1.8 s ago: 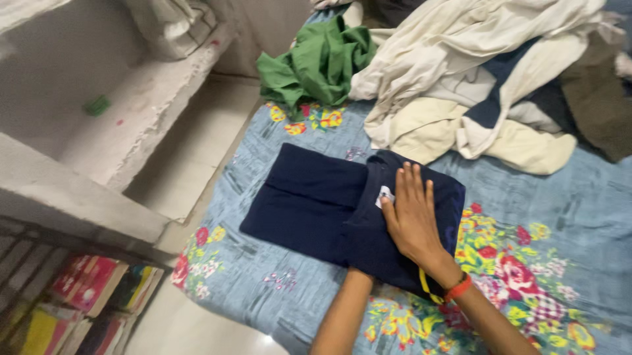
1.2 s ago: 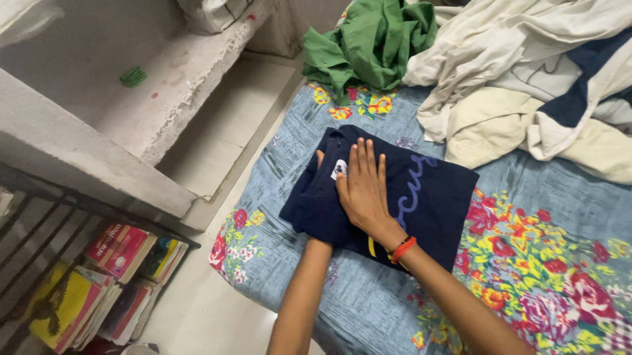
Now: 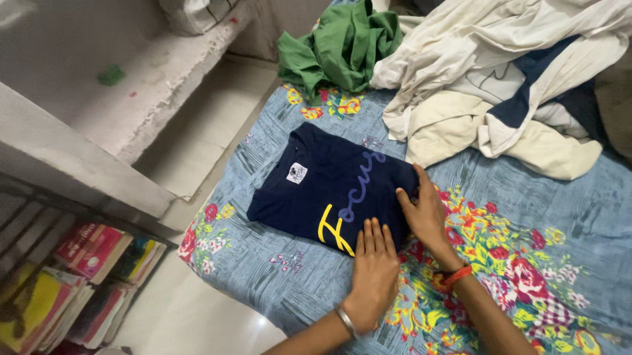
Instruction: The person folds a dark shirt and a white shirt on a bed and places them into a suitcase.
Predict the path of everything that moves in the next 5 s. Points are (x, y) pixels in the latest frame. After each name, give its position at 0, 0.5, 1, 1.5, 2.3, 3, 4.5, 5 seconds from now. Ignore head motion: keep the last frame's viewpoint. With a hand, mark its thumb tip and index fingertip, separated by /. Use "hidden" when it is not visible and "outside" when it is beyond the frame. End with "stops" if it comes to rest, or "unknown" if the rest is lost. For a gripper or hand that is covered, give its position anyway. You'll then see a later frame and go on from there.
navy T-shirt with Focus print: (336, 194) (340, 196) (496, 261) (502, 271) stops
left hand: (393, 267)/(384, 224) (399, 265)/(394, 237) outside/(585, 323) (519, 351)/(540, 320) (499, 346)/(506, 296) (537, 266)/(538, 225) (524, 252)/(535, 216) (466, 196)/(466, 170)
right hand: (399, 191)/(419, 167) (424, 189)/(423, 165) (615, 251)/(600, 236) (605, 278)/(610, 257) (544, 293)/(580, 256) outside/(631, 235) (532, 253)/(546, 220) (583, 270)/(615, 242)

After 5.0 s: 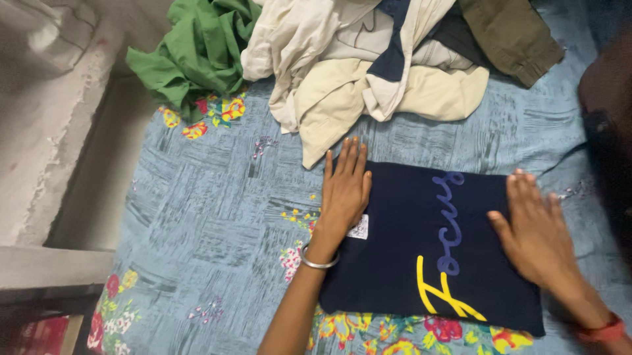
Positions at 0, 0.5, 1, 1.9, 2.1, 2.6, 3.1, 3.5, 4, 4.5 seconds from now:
left hand: (369, 173)/(361, 145) (414, 229)/(404, 191) (408, 261)/(403, 218) (314, 294)/(310, 277) (315, 297)/(314, 277) (324, 299)/(323, 290) (317, 313)/(323, 300) (372, 303)/(375, 268) (383, 301)/(371, 253) outside/(541, 296)
right hand: (492, 214)/(515, 176) (464, 251)/(480, 214) (477, 289)/(503, 242) (353, 310)/(352, 293) (354, 304)/(354, 294) (364, 306)/(360, 290) (384, 333)/(368, 308) (391, 291)/(385, 266) (486, 299)/(507, 257) (509, 208)/(528, 186)

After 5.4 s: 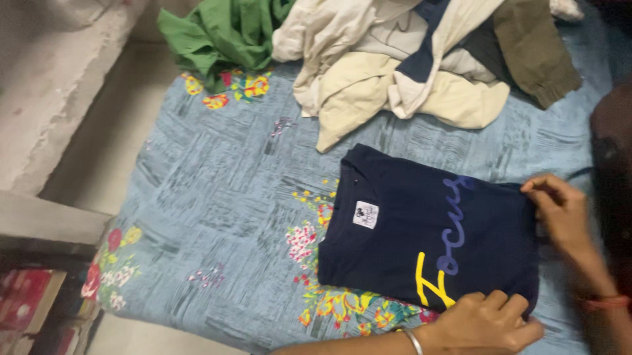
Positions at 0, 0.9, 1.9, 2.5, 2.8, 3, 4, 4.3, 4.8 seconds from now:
navy T-shirt with Focus print: (430, 235) (374, 226) (370, 230) (373, 221) stops
left hand: (522, 327)/(518, 325) (330, 274)/(332, 264) (387, 197)/(401, 183) (388, 195)/(404, 174) (389, 195)/(404, 171) (399, 197)/(416, 182) (386, 138)/(393, 112) (372, 193)/(371, 160) (347, 169)/(347, 144)
right hand: (533, 189)/(527, 188) (360, 152)/(359, 148) (372, 225)/(368, 196) (344, 291)/(329, 244) (343, 327)/(328, 276) (359, 325)/(332, 290) (375, 290)/(356, 281) (389, 196)/(388, 173) (420, 195)/(427, 168)

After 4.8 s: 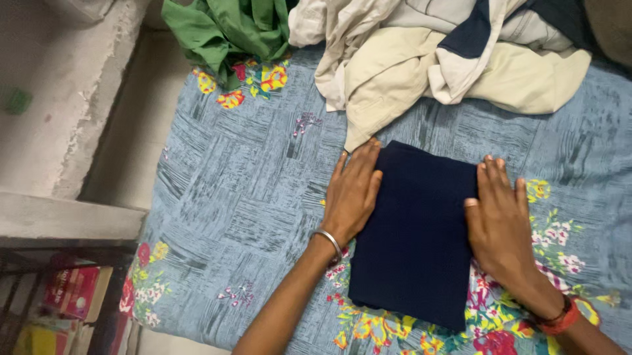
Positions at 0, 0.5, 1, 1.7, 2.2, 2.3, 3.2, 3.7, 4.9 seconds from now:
navy T-shirt with Focus print: (415, 235) (415, 235) (415, 235) (418, 231) (418, 240) (416, 238) (422, 217) (443, 187) (428, 198)
left hand: (380, 173)/(380, 144) (397, 200)/(428, 192) (416, 225)/(430, 196) (399, 211)/(366, 179) (408, 217)/(385, 182) (402, 212)/(382, 179) (374, 196)/(373, 175) (313, 178)/(359, 163) (333, 174)/(359, 159)
right hand: (472, 201)/(480, 167) (413, 260)/(398, 234) (380, 354)/(351, 306) (449, 223)/(476, 215) (440, 242)/(465, 199) (440, 244)/(466, 198) (467, 228)/(456, 213) (577, 184)/(499, 181) (488, 220)/(486, 199)

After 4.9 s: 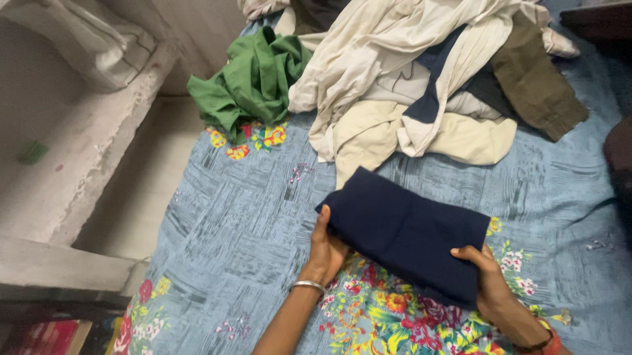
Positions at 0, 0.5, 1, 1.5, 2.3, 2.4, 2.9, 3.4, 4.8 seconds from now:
navy T-shirt with Focus print: (407, 235) (404, 237) (467, 249) outside outside outside outside outside outside
left hand: (328, 208)/(348, 200) (358, 229)/(357, 213) (372, 209)/(378, 191) outside outside outside outside outside outside
right hand: (456, 252)/(454, 236) (447, 260)/(445, 235) (526, 260)/(520, 217) outside outside outside outside outside outside

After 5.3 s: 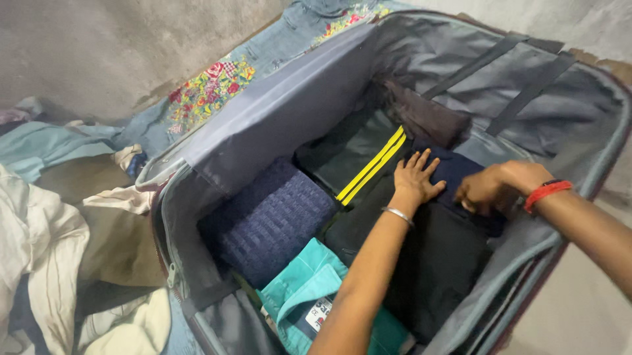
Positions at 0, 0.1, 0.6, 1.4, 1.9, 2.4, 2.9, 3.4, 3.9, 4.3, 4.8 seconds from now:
white long-sleeved shirt: (30, 242) (30, 242) (30, 242) (30, 242) (30, 242) (47, 234) (87, 299) (184, 350) (201, 329) (214, 317) (197, 339)
left hand: (444, 184)/(437, 158) (442, 184)/(433, 159) (377, 200)/(364, 176) (188, 318)/(137, 292) outside outside outside outside outside outside outside
right hand: (469, 206)/(456, 200) (466, 184)/(452, 179) (462, 170)/(451, 152) (202, 323)/(170, 287) (146, 351)/(126, 333) (122, 343)/(120, 326) outside (226, 345)/(209, 349) (238, 333)/(226, 319) (254, 292)/(265, 270) outside

